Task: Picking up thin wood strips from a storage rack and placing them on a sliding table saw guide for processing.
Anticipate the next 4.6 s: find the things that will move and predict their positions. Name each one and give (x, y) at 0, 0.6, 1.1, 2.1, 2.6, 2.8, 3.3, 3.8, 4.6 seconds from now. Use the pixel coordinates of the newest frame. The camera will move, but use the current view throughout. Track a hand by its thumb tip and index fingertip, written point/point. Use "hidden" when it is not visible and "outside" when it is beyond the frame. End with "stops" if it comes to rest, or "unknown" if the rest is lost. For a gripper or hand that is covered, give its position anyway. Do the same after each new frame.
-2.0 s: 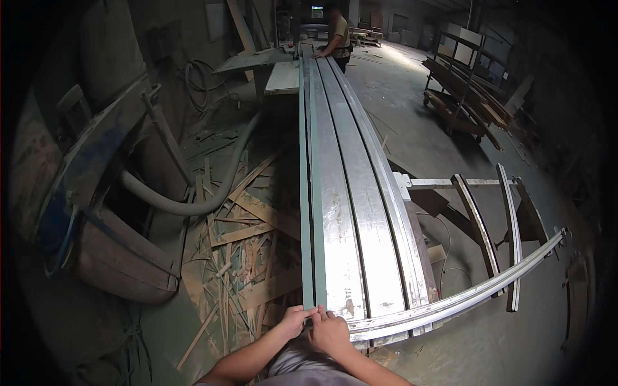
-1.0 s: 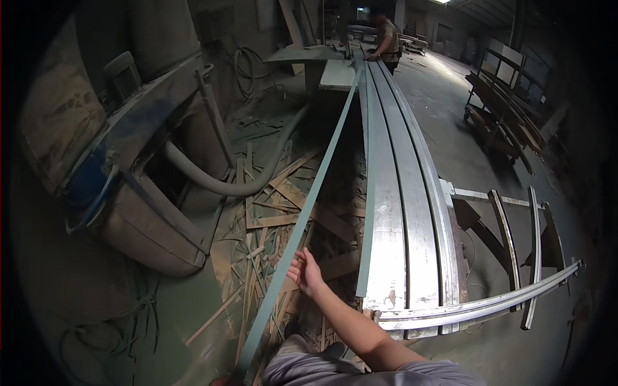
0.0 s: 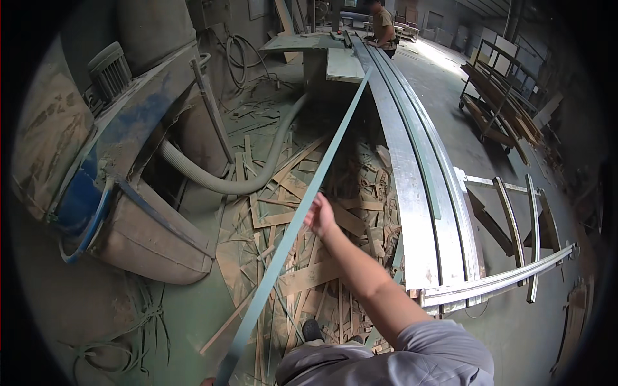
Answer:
long thin green wood strip: (307, 201) (370, 204) (505, 273) (528, 286) (553, 244) (564, 228) (561, 201) (552, 173) (538, 139)
left hand: (228, 385)/(219, 382) (226, 371)/(221, 371) (294, 328)/(292, 315) (516, 272)/(518, 264) (559, 238)/(558, 242) (564, 223)/(565, 228) (571, 197)/(571, 201) (565, 175)/(564, 179) (547, 144)/(547, 146)
right hand: (320, 194)/(308, 198) (416, 131)/(403, 130) (552, 248)/(547, 236) (555, 305)/(555, 305) (572, 260)/(571, 261) (577, 250)/(576, 249) (578, 260)/(577, 256) (573, 234)/(571, 235) (561, 186)/(560, 186)

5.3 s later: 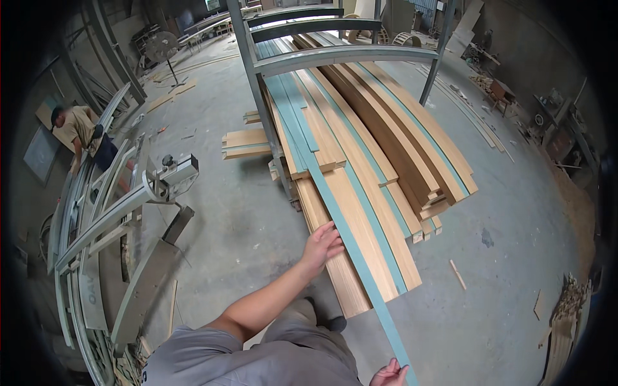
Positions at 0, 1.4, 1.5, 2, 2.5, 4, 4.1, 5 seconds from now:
long thin green wood strip: (328, 198) (309, 138) (311, 134) (318, 149) (318, 155) (322, 126) (323, 127) (362, 153)
left hand: (334, 231)/(335, 225) (322, 163)/(323, 168) (320, 156)/(321, 162) (318, 177)/(325, 185) (322, 170)/(329, 176) (343, 175)/(345, 180) (342, 173)/(345, 177) (370, 159)/(376, 164)
right hand: (407, 369)/(401, 362) (325, 224)/(334, 218) (354, 226)/(364, 218) (341, 223)/(346, 212) (352, 249)/(368, 237) (361, 239)/(372, 231) (364, 241)/(374, 234) (425, 372)/(435, 349)

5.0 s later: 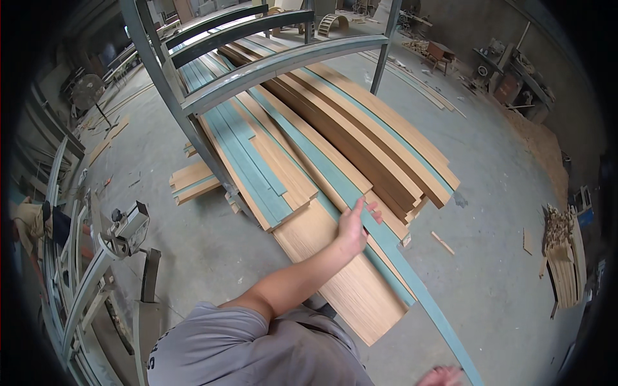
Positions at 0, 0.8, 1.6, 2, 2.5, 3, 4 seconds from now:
long thin green wood strip: (348, 191) (309, 170) (292, 174) (282, 166) (254, 176) (241, 170) (252, 166)
left hand: (361, 200)/(366, 200) (329, 172)/(340, 175) (301, 173)/(301, 166) (293, 167)/(293, 161) (258, 164)/(260, 163) (228, 171)/(229, 167) (241, 161)/(241, 157)
right hand: (462, 385)/(465, 365) (473, 379)/(469, 372) (427, 368)/(431, 365) (416, 366)/(421, 360) (408, 351)/(407, 345) (352, 313)/(349, 302) (358, 302)/(358, 289)

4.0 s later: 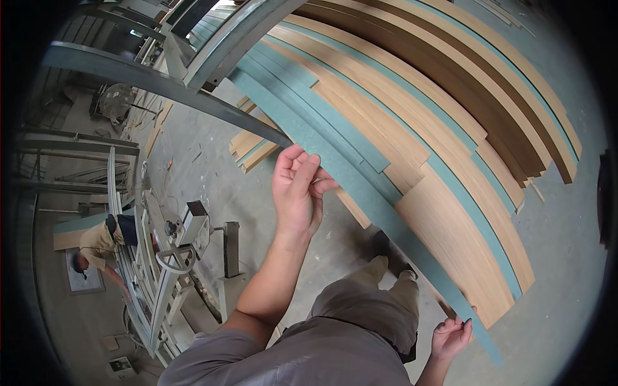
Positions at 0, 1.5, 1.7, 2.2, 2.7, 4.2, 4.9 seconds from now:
long thin green wood strip: (333, 164) (310, 137) (290, 125) (236, 122) (237, 161) hidden hidden
left hand: (311, 155)/(309, 145) (316, 136)/(301, 115) (310, 138)/(293, 116) (300, 157)/(285, 135) (319, 316)/(314, 307) outside outside
right hand: (471, 321)/(473, 304) (448, 305)/(454, 286) (428, 266)/(428, 247) (354, 209)/(350, 187) (391, 292)/(389, 273) outside outside

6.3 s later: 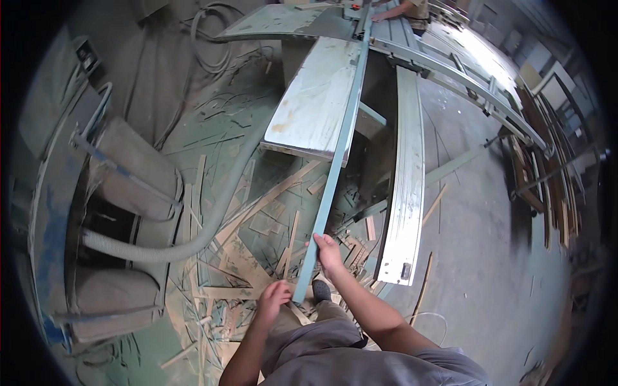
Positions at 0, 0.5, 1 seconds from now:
long thin green wood strip: (346, 130) (334, 133) (341, 144)
left hand: (281, 284)/(286, 282) (293, 299)/(295, 294) (254, 316)/(256, 313)
right hand: (317, 235)/(314, 240) (307, 261)/(303, 266) (301, 292)/(297, 298)

